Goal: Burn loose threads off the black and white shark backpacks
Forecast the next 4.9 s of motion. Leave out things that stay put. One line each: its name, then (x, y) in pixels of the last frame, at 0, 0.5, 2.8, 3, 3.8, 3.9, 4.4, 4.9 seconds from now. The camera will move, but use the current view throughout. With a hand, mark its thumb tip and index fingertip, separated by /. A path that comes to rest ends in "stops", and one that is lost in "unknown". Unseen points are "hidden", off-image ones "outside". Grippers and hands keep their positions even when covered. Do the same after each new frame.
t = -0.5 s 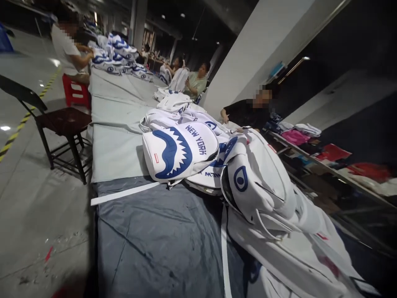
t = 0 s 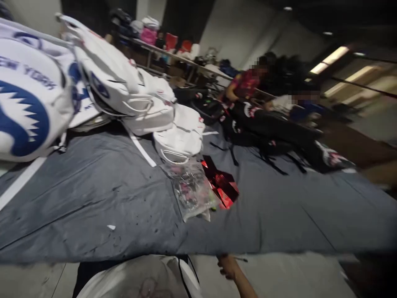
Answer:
green pen-shaped thread burner: hidden hidden (221, 214) (220, 213) (220, 214) (220, 214) (221, 211) (203, 220)
white shark backpack: (180, 135) (180, 135) (180, 135) (180, 135) (183, 136) (182, 136) (167, 204) (164, 248)

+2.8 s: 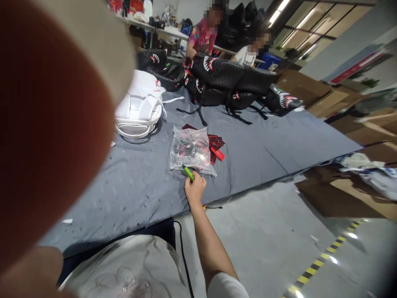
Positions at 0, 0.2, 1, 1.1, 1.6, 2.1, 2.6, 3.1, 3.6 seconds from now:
green pen-shaped thread burner: (189, 173) (188, 173) (188, 174) (188, 173) (188, 171) (164, 182) (103, 212) (140, 228) (161, 193)
white shark backpack: (138, 106) (138, 106) (134, 107) (133, 107) (124, 181) (126, 223) (110, 224) (106, 214) (110, 207)

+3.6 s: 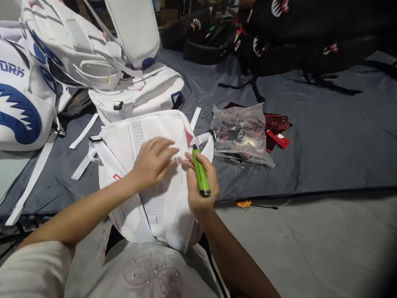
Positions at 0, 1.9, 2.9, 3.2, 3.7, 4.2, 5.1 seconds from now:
green pen-shaped thread burner: (200, 172) hidden (202, 187) (193, 179) (190, 176) (195, 175) (184, 188)
white shark backpack: (150, 178) (124, 184) (137, 173) (138, 173) stops
left hand: (175, 162)/(178, 154) (151, 163)/(150, 165) (167, 178)/(163, 179) (167, 177)/(162, 179) (167, 177)/(163, 178) (168, 178)/(164, 176) (169, 179)/(165, 175)

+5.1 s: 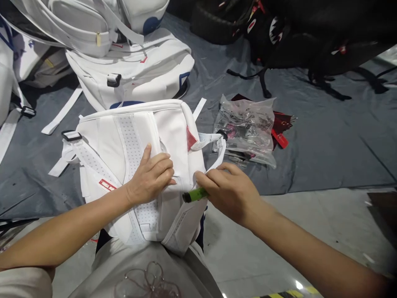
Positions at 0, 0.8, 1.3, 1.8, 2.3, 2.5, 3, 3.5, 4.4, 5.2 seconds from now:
green pen-shaped thread burner: (196, 195) (263, 233) (230, 203) (148, 255) (161, 211) (159, 197) (160, 197) (154, 158) (172, 170) (168, 180)
white shark backpack: (141, 172) (156, 194) (157, 243) (151, 231) (149, 217) (144, 214) (146, 210) (143, 212) (149, 209) (143, 209)
left hand: (178, 182)/(172, 176) (160, 229)/(128, 218) (106, 231)/(98, 209) (144, 171)/(156, 132) (147, 164)/(158, 125) (148, 158)/(157, 126) (148, 158)/(160, 125) (145, 153)/(149, 121) (149, 155)/(159, 122) (148, 150)/(156, 126)
right hand: (211, 179)/(200, 183) (257, 225)/(256, 221) (234, 201)/(224, 190) (164, 241)/(138, 227) (173, 206)/(149, 198) (173, 194)/(153, 189) (173, 182)/(158, 176) (156, 164)/(162, 153) (156, 175)/(157, 165) (163, 181)/(153, 176)

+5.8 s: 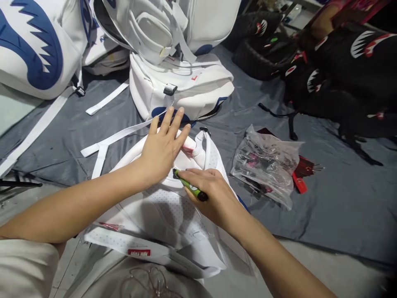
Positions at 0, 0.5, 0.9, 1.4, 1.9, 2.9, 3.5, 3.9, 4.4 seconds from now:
green pen-shaped thread burner: (190, 185) (191, 187) (189, 186) (188, 187) (146, 250) (146, 204) (138, 193) (138, 191) (138, 188)
white shark backpack: (163, 205) (162, 205) (161, 205) (162, 211) (172, 243) (157, 230) (150, 215) stops
left hand: (172, 153)/(189, 125) (172, 152)/(188, 126) (172, 150)/(188, 127) (171, 154)/(188, 126) (106, 191)/(123, 140) (114, 175)/(124, 127) (113, 169)/(128, 122) (115, 167)/(132, 122) (119, 165)/(134, 123)
right hand: (188, 186)/(178, 182) (185, 186)/(178, 178) (190, 189)/(176, 179) (182, 188)/(175, 179) (129, 255)/(125, 234) (138, 204)/(132, 191) (127, 192)/(121, 180) (130, 190)/(124, 178) (129, 189)/(122, 177)

